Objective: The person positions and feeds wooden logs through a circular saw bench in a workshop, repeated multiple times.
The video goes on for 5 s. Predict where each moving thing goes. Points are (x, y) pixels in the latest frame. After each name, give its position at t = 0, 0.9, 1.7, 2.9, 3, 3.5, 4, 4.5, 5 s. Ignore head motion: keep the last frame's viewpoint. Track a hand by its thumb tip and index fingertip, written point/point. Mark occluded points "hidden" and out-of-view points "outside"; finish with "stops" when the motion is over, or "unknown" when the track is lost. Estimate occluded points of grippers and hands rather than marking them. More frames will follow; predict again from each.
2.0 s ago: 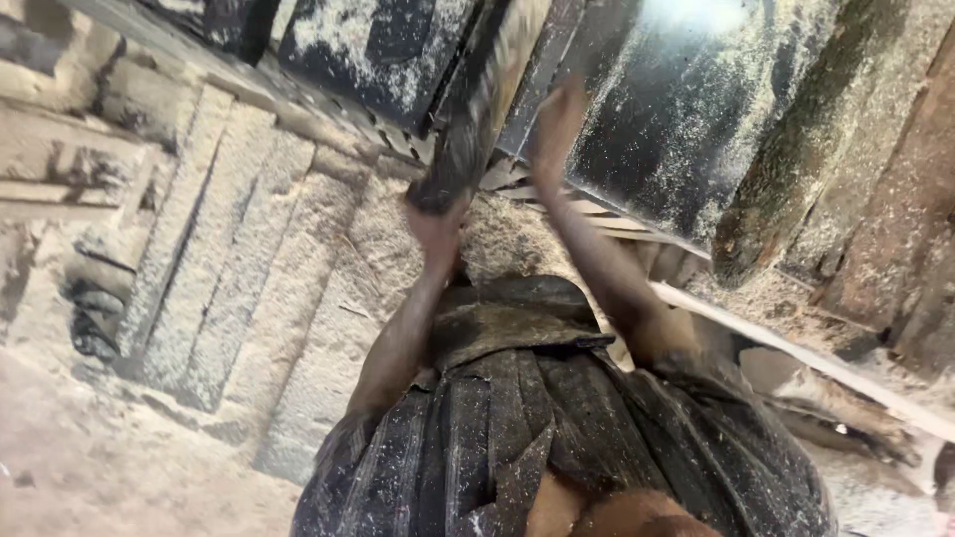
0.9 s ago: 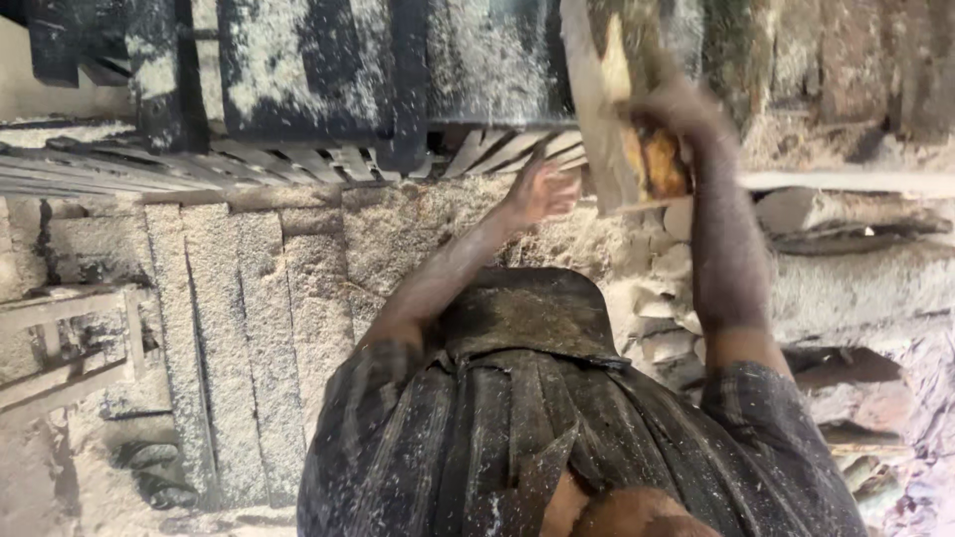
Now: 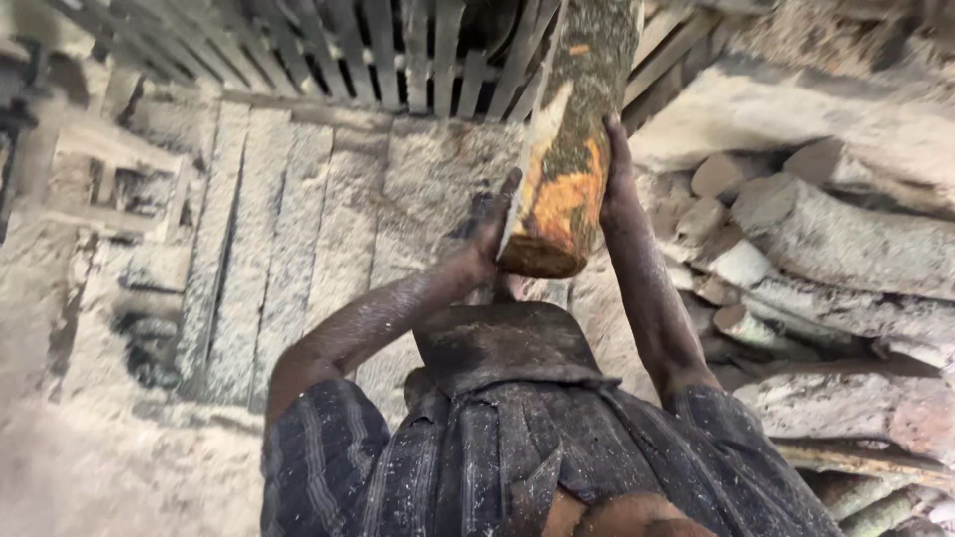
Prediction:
sawn log with orange patches: (575, 127) (519, 197) (517, 183) (498, 116) (495, 116) (486, 78) (465, 14) outside outside
left hand: (505, 179)/(563, 200) (456, 326)/(495, 335) (456, 303)/(492, 312) (458, 292)/(450, 230) (454, 293)/(453, 224) (441, 240)/(436, 176) (434, 192)/(428, 127) (440, 181)/(423, 79) (427, 135)/(402, 18)
right hand: (615, 122)/(573, 121) (543, 247)/(514, 245) (547, 237)/(520, 241) (493, 297)/(485, 284) (493, 297)/(488, 283) (494, 267)/(488, 251) (467, 181)/(457, 184) (474, 129)/(456, 127) (468, 65)/(461, 73)

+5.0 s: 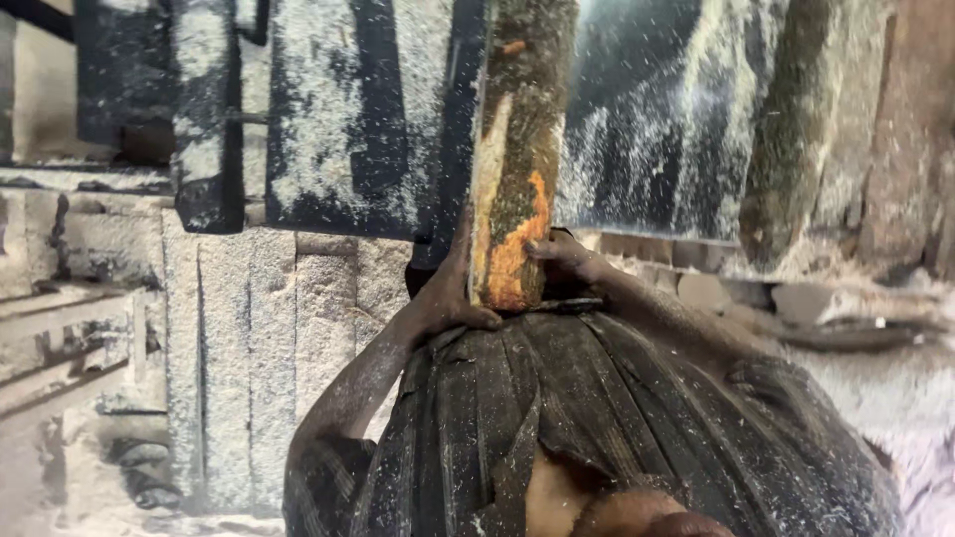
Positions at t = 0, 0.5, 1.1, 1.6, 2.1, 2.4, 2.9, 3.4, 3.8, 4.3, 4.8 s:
sawn log with orange patches: (519, 134) (506, 93) (505, 49) (507, 25) hidden hidden hidden hidden hidden hidden hidden
greenish bark slab: (791, 131) (791, 131) (762, 82) (756, 78) (715, 125) (740, 190) (639, 299) (653, 189) (602, 139) (508, 138) (532, 53)
left hand: (497, 328)/(462, 205) (474, 184)/(457, 133) (457, 105)/(454, 66) (464, 41)/(460, 7) unknown
right hand: (525, 246)/(508, 233) (516, 149)/(495, 155) (713, 118)/(793, 102) (708, 140)/(798, 121) (652, 225)/(725, 196) (655, 290)/(722, 264) (696, 501)/(710, 454) (713, 260)/(669, 230) (624, 177)/(589, 193) (493, 263)/(542, 221) (527, 184)/(562, 151)

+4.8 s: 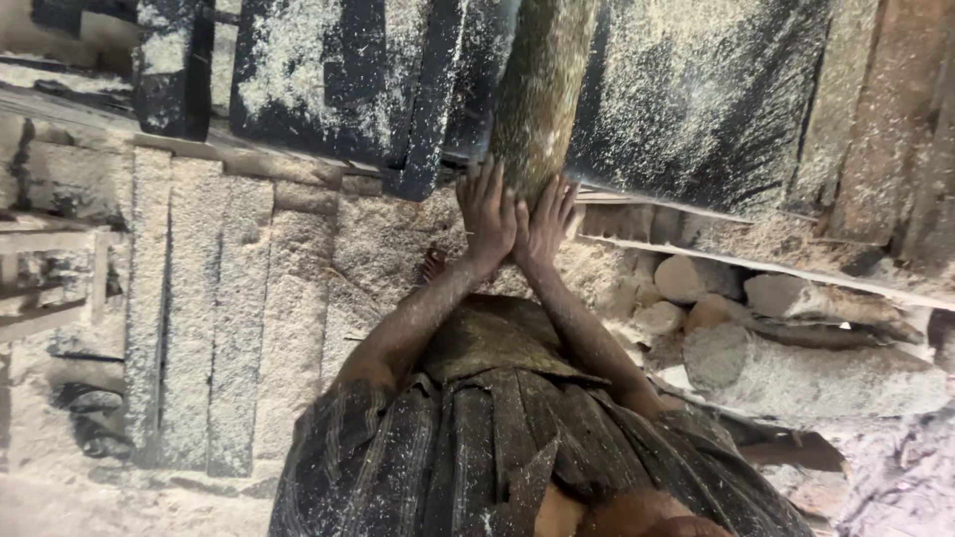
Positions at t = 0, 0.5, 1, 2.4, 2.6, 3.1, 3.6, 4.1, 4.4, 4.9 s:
dark metal fence bar with rusty side: (430, 92) (430, 92) (430, 92) (465, 173) (459, 111) (480, 115) stops
greenish bark slab: (543, 90) (562, 18) (560, 9) (591, 39) (654, 44) (782, 54) (642, 108) (518, 155) (535, 65) outside
left hand: (507, 190)/(494, 161) (534, 78)/(516, 51) (484, 167)/(440, 121) (415, 289)/(411, 260) (496, 250)/(445, 208) (460, 253)/(457, 238) (514, 276)/(499, 236) (475, 307)/(478, 309) (510, 158)/(518, 168) (358, 259)/(346, 258)
right hand: (520, 204)/(558, 175) (553, 77)/(582, 56) (566, 28)/(599, 13) (461, 236)/(483, 181) (461, 123)/(480, 75) (718, 28)/(769, 2) (599, 117)/(670, 93) (482, 296)/(522, 211) (518, 121)/(569, 43) (525, 55)/(555, 20)

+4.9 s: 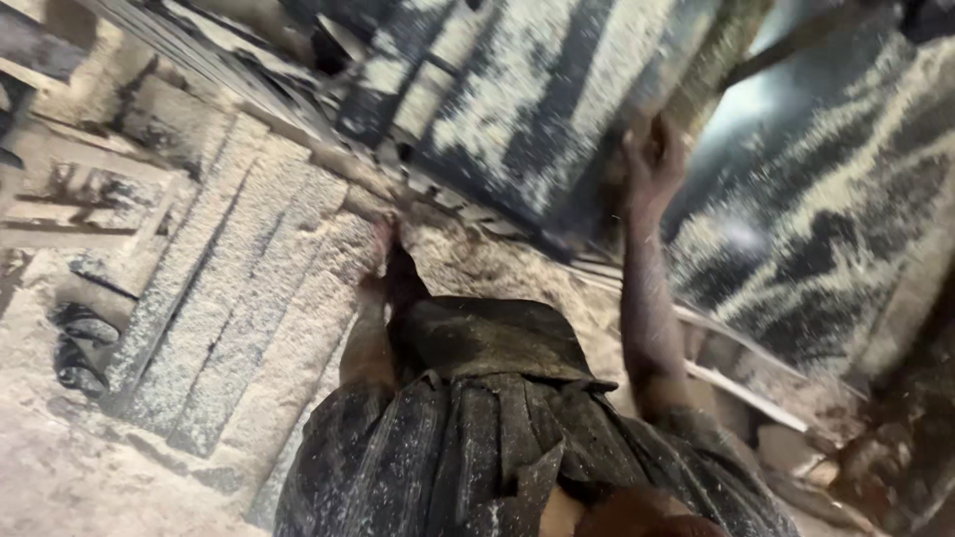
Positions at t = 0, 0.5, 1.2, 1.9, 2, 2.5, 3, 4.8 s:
greenish bark slab: (709, 75) (746, 37) (746, 37) hidden hidden hidden hidden hidden
brown log with pale lichen spots: (907, 440) (907, 440) (907, 440) (907, 440) (907, 440) (907, 440) (907, 440) (883, 377)
dark swab stick: hidden hidden hidden hidden hidden (715, 328) (771, 264) hidden
left hand: (415, 281)/(404, 278) (347, 259)/(339, 262) (334, 226)/(326, 233) (383, 288)/(369, 288) (381, 301)/(372, 301) (411, 297)/(402, 295) (425, 283)/(410, 278) (604, 331)/(585, 321)
right hand: (624, 137)/(657, 113) outside outside (597, 33)/(598, 31) (616, 85)/(616, 80) (718, 332)/(723, 324) (758, 316)/(770, 302) (873, 417)/(853, 398)

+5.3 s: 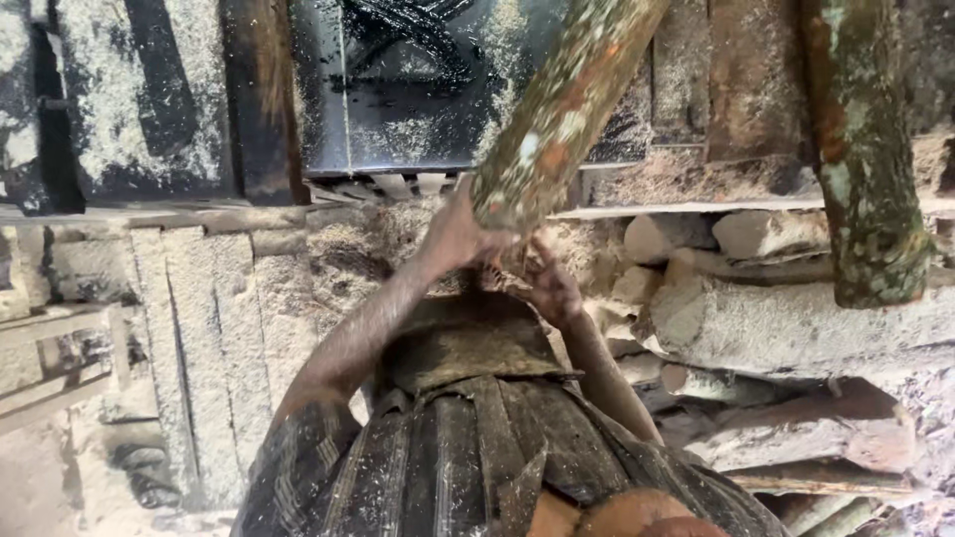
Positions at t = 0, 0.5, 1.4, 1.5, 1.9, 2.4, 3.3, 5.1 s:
brown log with pale lichen spots: (567, 104) (530, 138) (395, 273) (390, 271) (387, 250) (385, 207) (360, 105) hidden
left hand: (525, 237)/(482, 164) (499, 232)/(513, 234) (407, 409)/(425, 365) (404, 401)/(421, 357) (407, 389)/(410, 334) (412, 347)/(413, 303) (390, 198)/(388, 176) (264, 110)/(224, 85)
right hand: (534, 267)/(531, 248) (543, 260)/(563, 208) (415, 420)/(470, 329) (412, 408)/(469, 322) (417, 390)/(470, 309) (413, 348)/(460, 275) (388, 201)/(433, 130) unknown

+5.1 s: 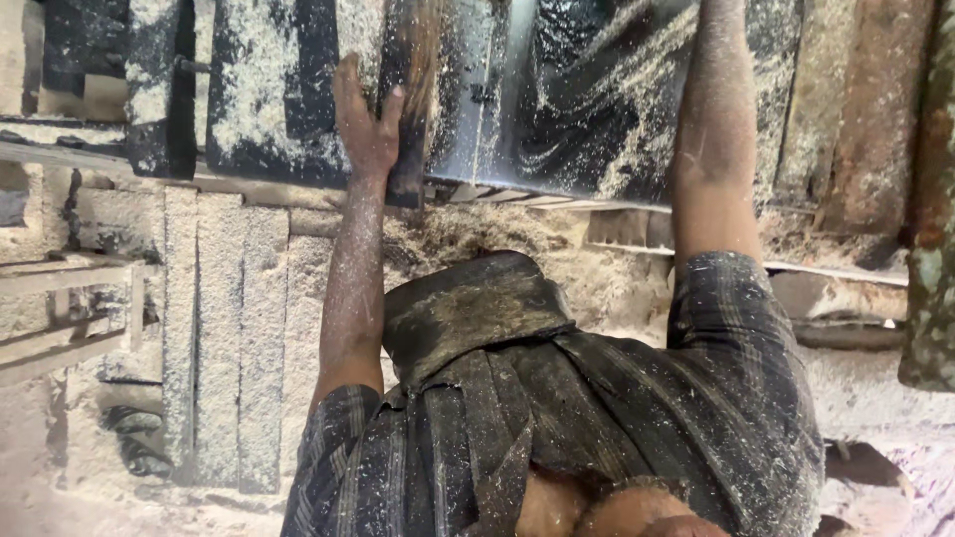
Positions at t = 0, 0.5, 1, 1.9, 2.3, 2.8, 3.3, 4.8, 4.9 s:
brown log with pale lichen spots: hidden (622, 165) (525, 286) (538, 282) (542, 250) (536, 195) (536, 135) hidden (599, 62)
left hand: (395, 88)/(352, 55) (588, 194)/(562, 171) (498, 387)/(482, 355) (508, 428)/(492, 382) (511, 388)/(473, 332) (515, 300)/(493, 257) (510, 206)/(495, 177) (330, 112)/(285, 92) (358, 121)/(310, 99)

